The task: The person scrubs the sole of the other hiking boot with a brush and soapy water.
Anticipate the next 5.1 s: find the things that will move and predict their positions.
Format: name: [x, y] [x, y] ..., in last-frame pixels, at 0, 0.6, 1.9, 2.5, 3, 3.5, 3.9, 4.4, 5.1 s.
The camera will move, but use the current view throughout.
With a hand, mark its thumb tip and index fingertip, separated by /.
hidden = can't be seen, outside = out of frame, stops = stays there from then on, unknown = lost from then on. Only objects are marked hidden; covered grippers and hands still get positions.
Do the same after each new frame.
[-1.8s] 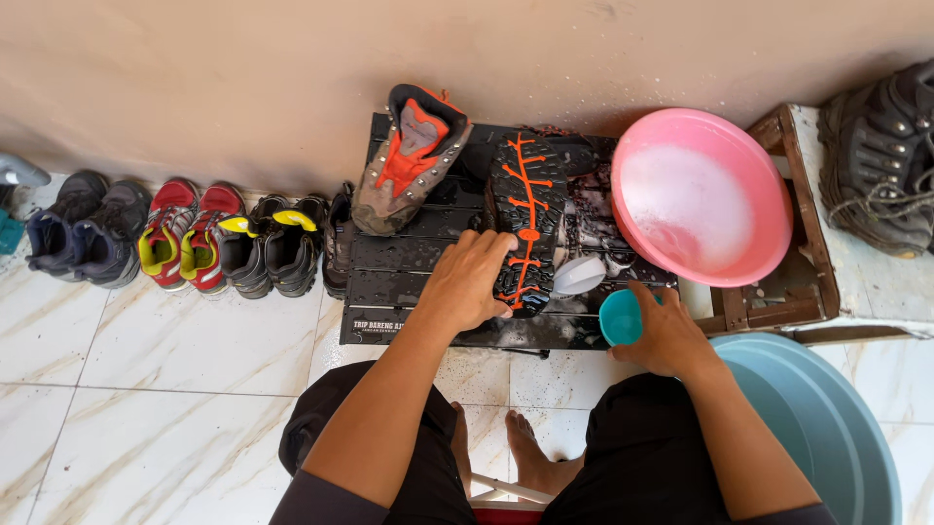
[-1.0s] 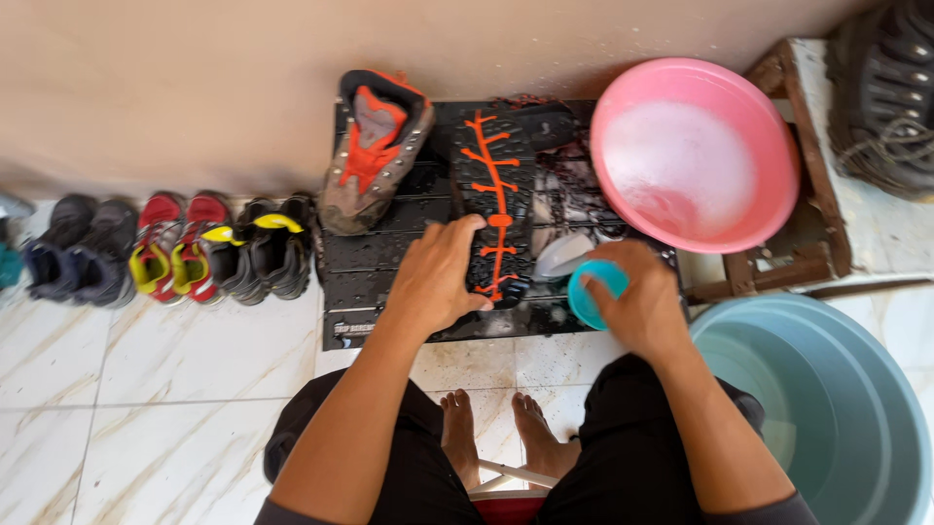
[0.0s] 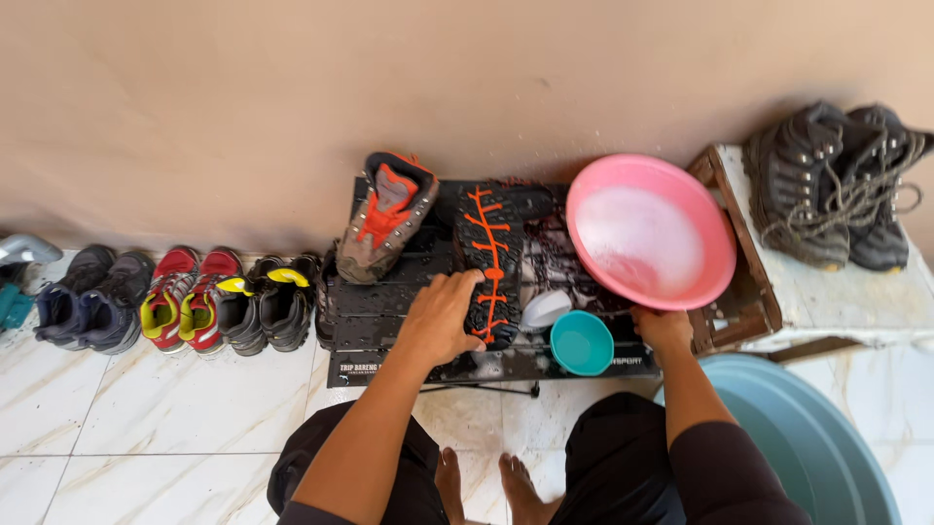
wet hiking boot with black and orange sole: [489, 265] [487, 262] [514, 257] stops
left hand: [477, 353]/[480, 277] [483, 350]/[482, 260] [498, 362]/[490, 254] [498, 361]/[507, 270] [497, 359]/[507, 270] stops
right hand: [636, 315]/[638, 317] [566, 280]/[566, 289] [515, 297]/[518, 303] [501, 307]/[495, 304] [501, 311]/[496, 307] [506, 307]/[501, 305] [521, 301]/[517, 299] [522, 298]/[519, 295] [527, 308]/[527, 310]

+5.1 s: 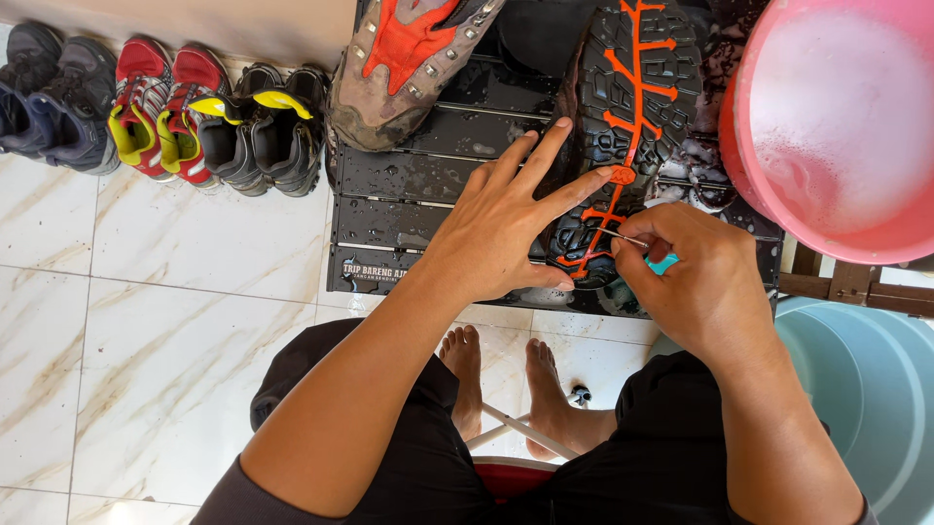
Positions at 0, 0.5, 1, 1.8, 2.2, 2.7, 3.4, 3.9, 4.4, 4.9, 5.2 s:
wet hiking boot with black and orange sole: [628, 140] [633, 144] [630, 141] [630, 147] [622, 143] [612, 144] [588, 182] [618, 194] [626, 200] stops
thin metal pick: [619, 235] [601, 253] [568, 290] [628, 226] [657, 194] [669, 155] [668, 188] [660, 182] [653, 171] [633, 185] [649, 235]
left hand: [564, 288]/[607, 168] [567, 284]/[609, 172] [565, 284]/[607, 169] [561, 290]/[609, 171] [554, 287]/[603, 176] [590, 233]/[576, 183] [591, 230]/[526, 53] [614, 255]/[604, 105] [615, 259]/[624, 114] [601, 254]/[624, 103] [597, 265]/[627, 109]
right hand: [625, 241]/[625, 248] [605, 265]/[603, 261] [588, 302]/[607, 329] [606, 276]/[618, 308] [673, 203]/[664, 204] [696, 151]/[667, 156] [689, 170]/[667, 184] [650, 187]/[666, 181] [649, 185]/[659, 178] [635, 207]/[630, 199] [667, 248]/[656, 234]

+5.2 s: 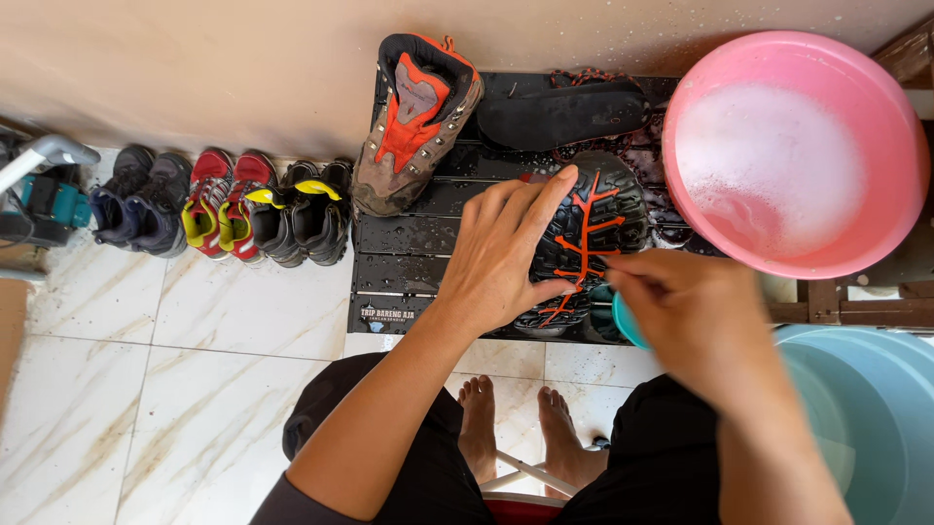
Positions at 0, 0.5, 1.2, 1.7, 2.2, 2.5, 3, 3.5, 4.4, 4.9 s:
wet hiking boot with black and orange sole: [584, 239] [574, 232] [564, 226] [557, 221] [558, 231] [559, 233] [558, 231] [544, 236] [536, 226] [549, 232]
thin metal pick: [601, 267] [588, 231] hidden hidden hidden hidden hidden hidden [568, 254] [561, 240]
left hand: [572, 299]/[568, 173] [569, 288]/[548, 162] [564, 272]/[545, 149] [555, 250]/[535, 125] [550, 252]/[536, 138] [556, 259]/[536, 142] [557, 258]/[534, 141] [538, 258]/[503, 133] [517, 266]/[493, 133] [536, 269]/[520, 139]
right hand: [615, 276]/[608, 266] [597, 243]/[591, 234] [580, 246]/[574, 244] [577, 249]/[571, 251] [565, 247]/[559, 243] [570, 240]/[566, 234] [576, 249]/[569, 244] [611, 266]/[603, 264] [578, 268]/[570, 265] [574, 253]/[570, 246]

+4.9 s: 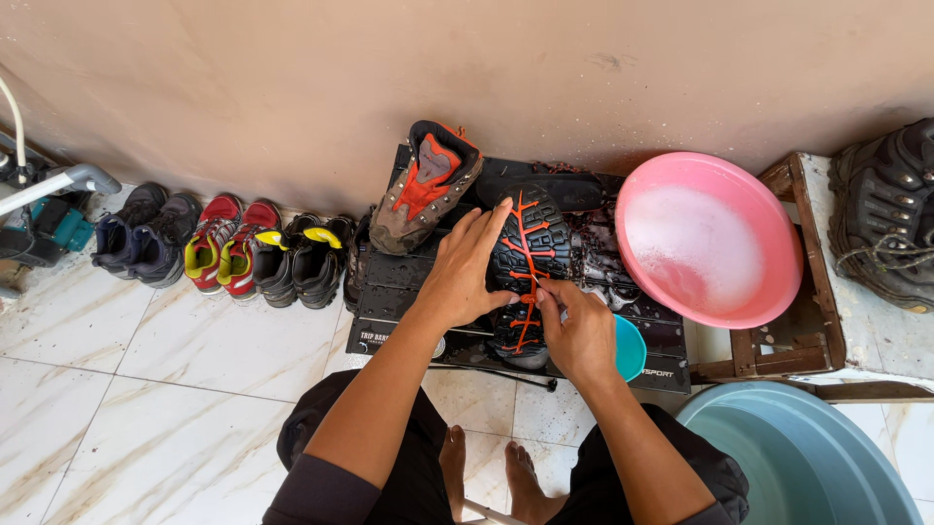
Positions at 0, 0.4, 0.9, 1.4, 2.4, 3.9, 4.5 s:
wet hiking boot with black and orange sole: [527, 271] [527, 267] [526, 270] [529, 269] [513, 264] [510, 261] [544, 288]
thin metal pick: [536, 281] hidden hidden hidden [593, 272] [518, 311] [589, 268]
left hand: [515, 303]/[508, 200] [518, 298]/[506, 198] [519, 299]/[502, 198] [520, 297]/[501, 198] [504, 288]/[475, 189] [503, 288]/[472, 192] [520, 322]/[541, 231]
right hand: [546, 292]/[543, 287] [536, 294]/[533, 288] [537, 295]/[536, 292] [536, 304]/[535, 300] [592, 283]/[589, 270] [530, 314]/[524, 310] [591, 276]/[598, 268]

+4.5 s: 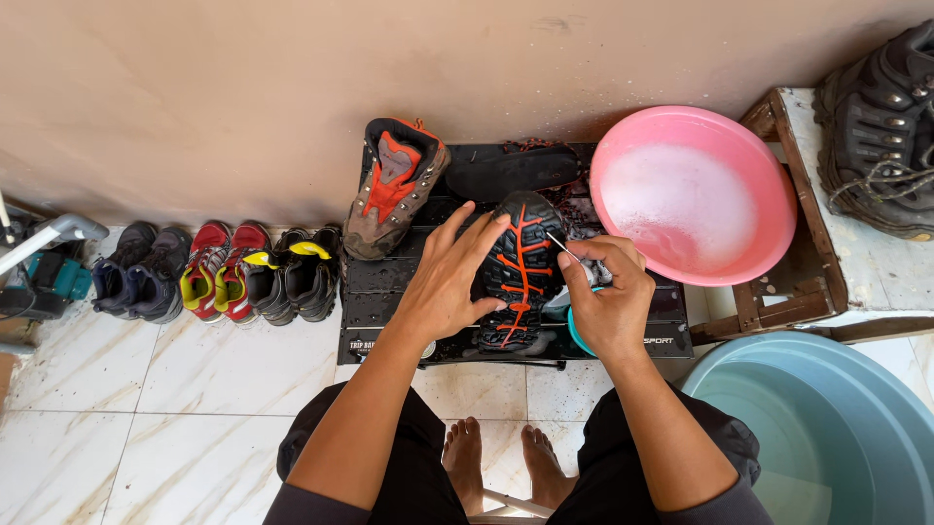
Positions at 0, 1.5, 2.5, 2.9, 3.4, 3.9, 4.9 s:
wet hiking boot with black and orange sole: [520, 273] [505, 264] [481, 253] [481, 254] [481, 251] [485, 251] [462, 276]
left hand: [502, 310]/[506, 215] [493, 300]/[477, 204] [476, 281]/[431, 188] [477, 282]/[432, 187] [480, 280]/[436, 185] [481, 279]/[440, 185] [431, 265]/[402, 199]
right hand: [564, 253]/[569, 245] [673, 306]/[682, 309] [623, 307]/[621, 292] [581, 300]/[575, 284] unknown

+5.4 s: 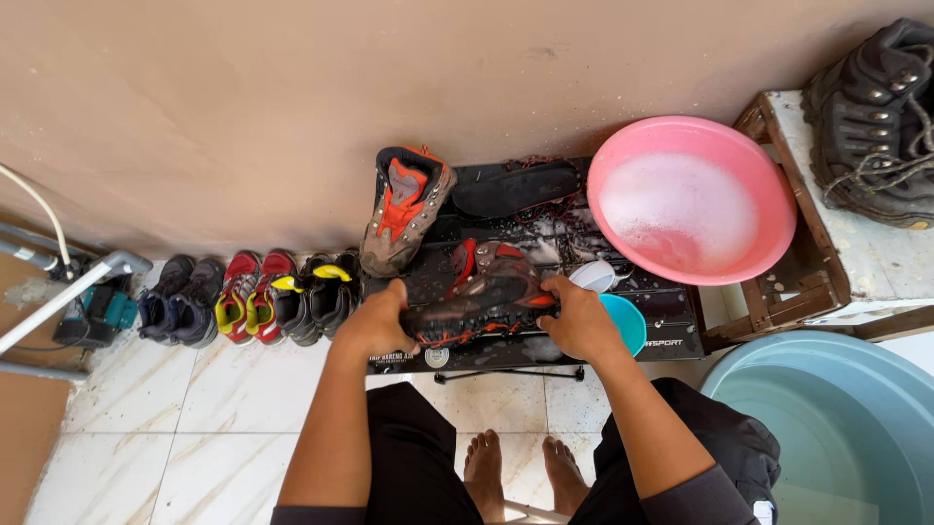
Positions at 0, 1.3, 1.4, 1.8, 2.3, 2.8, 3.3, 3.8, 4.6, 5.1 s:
wet hiking boot with black and orange sole: [479, 298] [505, 282] [507, 280] [502, 283] [495, 276] stops
white scrub brush: [591, 277] [579, 276] [582, 274] [585, 276] [580, 275] [641, 212] [674, 221] [544, 271] [526, 285] [557, 259]
left hand: [423, 354]/[409, 310] [474, 324]/[455, 284] [476, 326]/[455, 285] [473, 329]/[441, 285] [468, 326]/[435, 289] [472, 325]/[459, 287] [473, 319]/[452, 292] [485, 331]/[492, 274] [484, 332]/[498, 295] [482, 338]/[497, 296]
right hand: [545, 318]/[546, 287] [571, 282]/[585, 253] [571, 283]/[585, 253] [573, 290]/[581, 248] [568, 293]/[581, 245] [612, 230]/[654, 187] [647, 236]/[685, 205] [529, 289]/[548, 234] [520, 295]/[527, 240] [538, 280]/[547, 235]

